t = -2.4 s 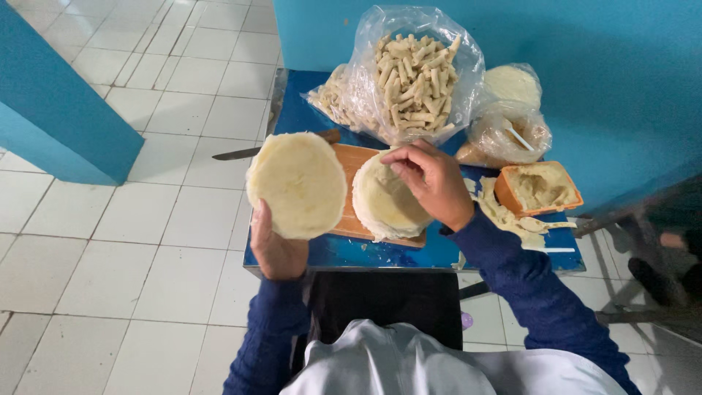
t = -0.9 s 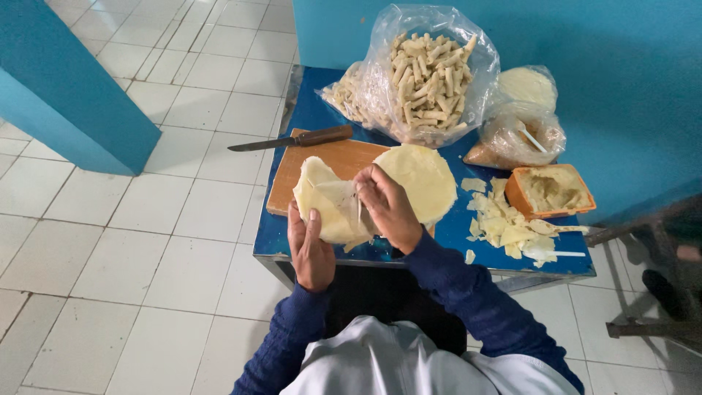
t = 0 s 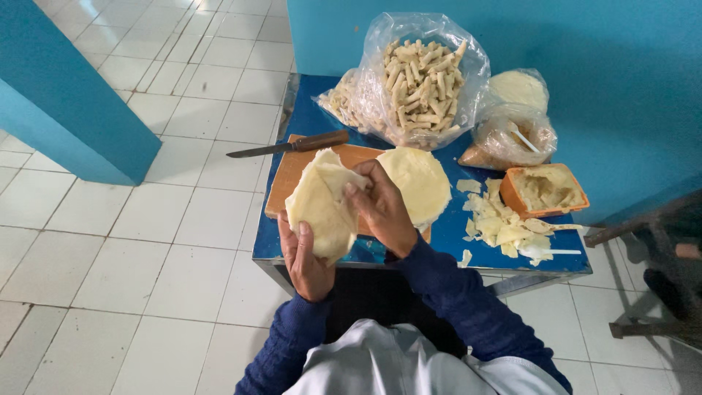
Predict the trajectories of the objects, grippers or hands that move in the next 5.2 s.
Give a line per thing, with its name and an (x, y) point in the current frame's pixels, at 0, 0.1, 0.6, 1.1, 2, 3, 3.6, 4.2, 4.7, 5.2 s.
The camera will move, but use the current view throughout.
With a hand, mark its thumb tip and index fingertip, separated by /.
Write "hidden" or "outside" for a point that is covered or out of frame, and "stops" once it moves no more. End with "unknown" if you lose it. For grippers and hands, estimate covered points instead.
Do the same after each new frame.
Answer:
thin stack of round pastry wrappers: (321, 206) (324, 208) (330, 210) (334, 201) (340, 187) (266, 206) (268, 206) (439, 179) (458, 213) (454, 213)
round pastry wrapper: hidden hidden hidden hidden (432, 154) (403, 191) (401, 186) stops
left hand: (303, 222)/(300, 196) (307, 225)/(302, 198) (310, 227)/(306, 205) (319, 217)/(315, 191) (303, 206)/(296, 177) (235, 223)/(226, 201) (234, 222)/(227, 199) (393, 192)/(419, 170) (450, 224)/(458, 199) (433, 216)/(440, 207)
right hand: (344, 185)/(349, 176) (336, 197)/(348, 179) (351, 175)/(362, 170) (360, 190)/(372, 182) (443, 131)/(451, 138) (400, 168)/(410, 153) (427, 176)/(424, 172) (417, 219)/(444, 193) (454, 243)/(467, 223) (492, 215)/(488, 213)

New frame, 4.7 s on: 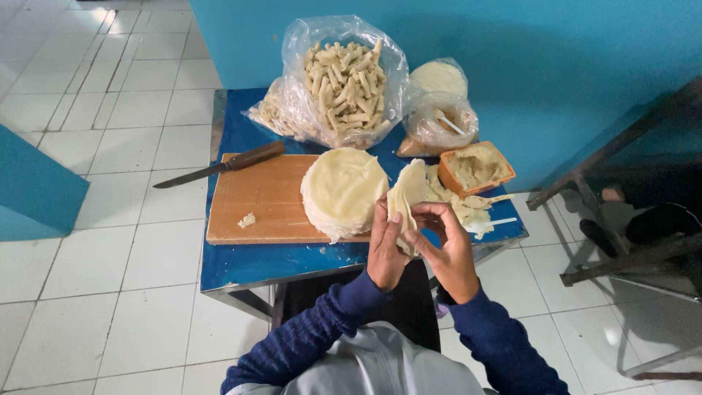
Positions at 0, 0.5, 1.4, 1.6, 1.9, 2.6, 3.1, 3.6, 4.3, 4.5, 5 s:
thin stack of round pastry wrappers: (406, 203) (403, 204) (230, 206) (217, 218) (215, 225) (219, 224) (217, 225) (228, 224) (249, 189) (268, 174) (336, 146)
round pastry wrapper: hidden hidden (412, 155) (348, 183) (353, 192) (351, 191) stops
left hand: (399, 215)/(403, 189) (383, 210)/(388, 200) (193, 230)/(187, 198) (180, 243)/(172, 213) (177, 250)/(166, 221) (181, 249)/(171, 221) (179, 251)/(169, 222) (189, 248)/(186, 216) (204, 207)/(206, 176) (230, 189)/(226, 163) (331, 164)/(331, 144)
right hand: (407, 232)/(415, 211) (437, 198)/(434, 198) (396, 127)/(400, 122) (357, 143)/(361, 139) (357, 158)/(360, 150) (373, 180)/(361, 153) (387, 172)/(379, 153) (358, 162)/(362, 157) (343, 178)/(338, 156) (334, 213)/(328, 178) (332, 173)/(347, 150)

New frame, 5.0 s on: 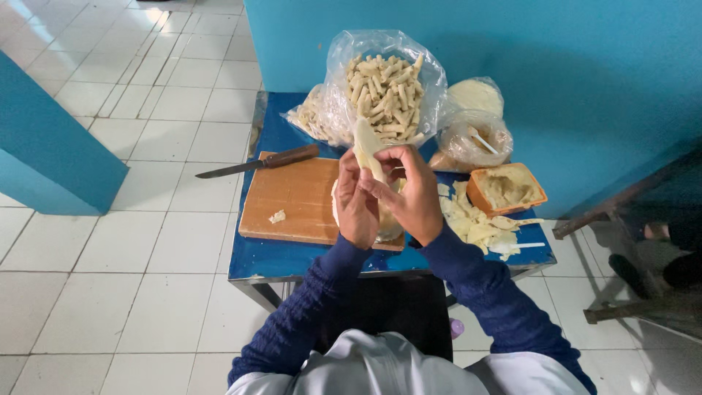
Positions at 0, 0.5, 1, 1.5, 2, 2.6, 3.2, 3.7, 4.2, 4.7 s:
thin stack of round pastry wrappers: (369, 154) (376, 180) (363, 179) (258, 211) (245, 215) (288, 201) (295, 203) stops
round pastry wrapper: hidden hidden hidden (413, 156) (378, 191) (375, 190) (381, 158) (399, 179) (392, 183) (407, 185)
left hand: (362, 171)/(363, 151) (353, 184)/(355, 177) (318, 188)/(321, 181) (224, 221)/(224, 209) (211, 233)/(205, 222) (260, 205)/(262, 192) (364, 193)/(365, 175) (384, 193)/(389, 188) (399, 194)/(390, 184) (391, 191)/(397, 171)
right hand: (363, 179)/(379, 159) (405, 158)/(399, 163) (409, 140)/(410, 140) (400, 132)/(397, 125) (380, 160)/(386, 149) (370, 155)/(372, 157) (394, 122)/(386, 115) (410, 170)/(417, 154) (409, 191)/(410, 184) (430, 162)/(428, 167)

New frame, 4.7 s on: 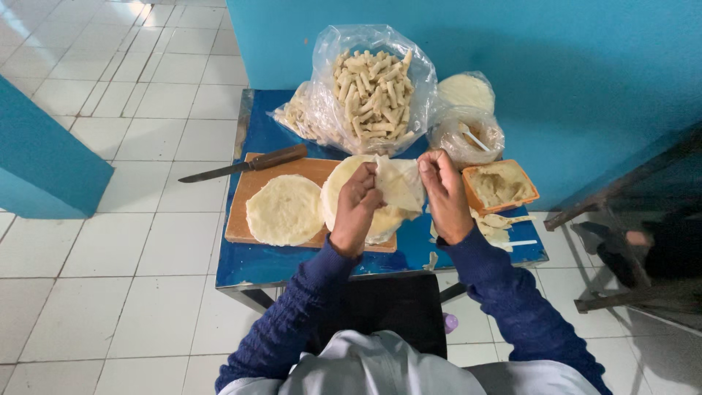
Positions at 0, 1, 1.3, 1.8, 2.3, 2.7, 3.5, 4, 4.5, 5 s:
round pastry wrapper: (398, 184) (425, 163) (429, 167) (429, 161) (383, 170) (309, 158) (227, 157) (362, 188) (370, 192) (356, 195)
round pastry wrapper: hidden hidden hidden hidden (417, 197) (432, 212) (368, 194) hidden hidden hidden
left hand: (382, 191)/(387, 170) (427, 130)/(422, 122) (445, 140)/(437, 133) (423, 122)/(418, 114) (363, 122)/(358, 121) (271, 116)/(273, 119) (204, 140)/(202, 132) (356, 161)/(364, 149) (353, 171)/(347, 160) (314, 171)/(302, 155)
right hand: (421, 161)/(419, 166) (449, 158)/(443, 143) (452, 161)/(438, 146) (447, 166)/(436, 149) (443, 199)/(429, 187) (470, 212)/(458, 200) (385, 227)/(361, 206) (401, 192)/(389, 161) (391, 170)/(393, 146) (361, 188)/(361, 151)

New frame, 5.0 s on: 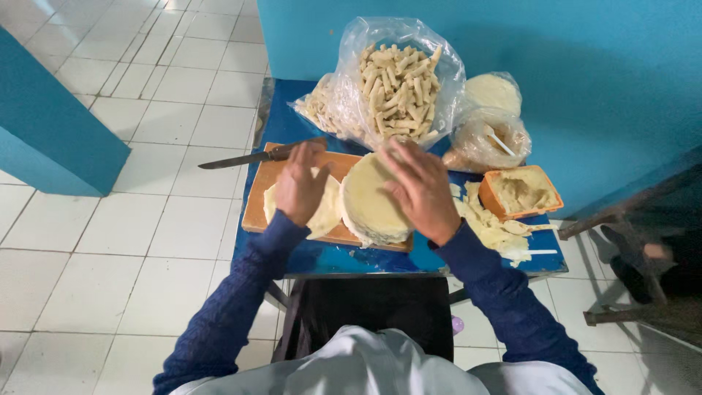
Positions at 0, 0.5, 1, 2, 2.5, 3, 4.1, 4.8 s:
thin stack of round pastry wrappers: (303, 205) (303, 204) (406, 175) (457, 217) (462, 197) (393, 190) (251, 219) (259, 218)
round pastry wrapper: hidden hidden hidden hidden hidden (453, 165) (384, 191) (382, 193)
left hand: (332, 164)/(321, 147) (301, 193)/(283, 178) (399, 201)/(391, 193) (445, 214)/(443, 213) (435, 201)/(432, 204) (324, 185)/(331, 175) (213, 229)/(214, 220) (222, 227)/(222, 219)
right hand: (379, 186)/(382, 148) (359, 212)/(356, 173) (419, 177)/(418, 138) (461, 221)/(464, 214) (475, 187)/(457, 179) (469, 124)/(463, 125) (397, 179)/(391, 144) (391, 172)/(381, 159)

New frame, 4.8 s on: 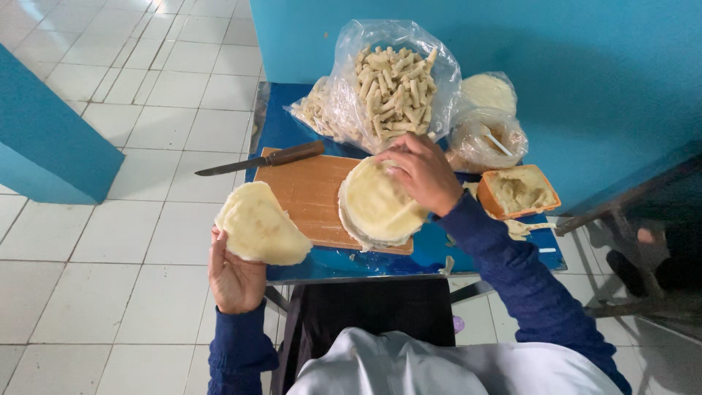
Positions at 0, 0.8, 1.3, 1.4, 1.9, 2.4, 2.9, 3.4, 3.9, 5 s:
thin stack of round pastry wrappers: (260, 225) (278, 224) (280, 210) (285, 204) (364, 171) (377, 179) (377, 180) (372, 181) (375, 188) (251, 228)
left hand: (221, 234)/(221, 226) (241, 232)/(249, 209) (248, 220)/(253, 205) (251, 214)/(255, 198) (358, 190)/(365, 187) (378, 200)/(378, 197) (374, 203)/(372, 194) (380, 212)/(370, 194) (365, 187)/(359, 182) (226, 228)/(220, 222)
right hand: (390, 175)/(380, 161) (374, 161)/(378, 157) (415, 207)/(397, 190) (411, 229)/(391, 207) (389, 205)/(394, 186) (394, 199)/(394, 199) (385, 220)/(391, 210) (389, 209)/(386, 209) (404, 161)/(389, 159) (402, 166)/(408, 155)

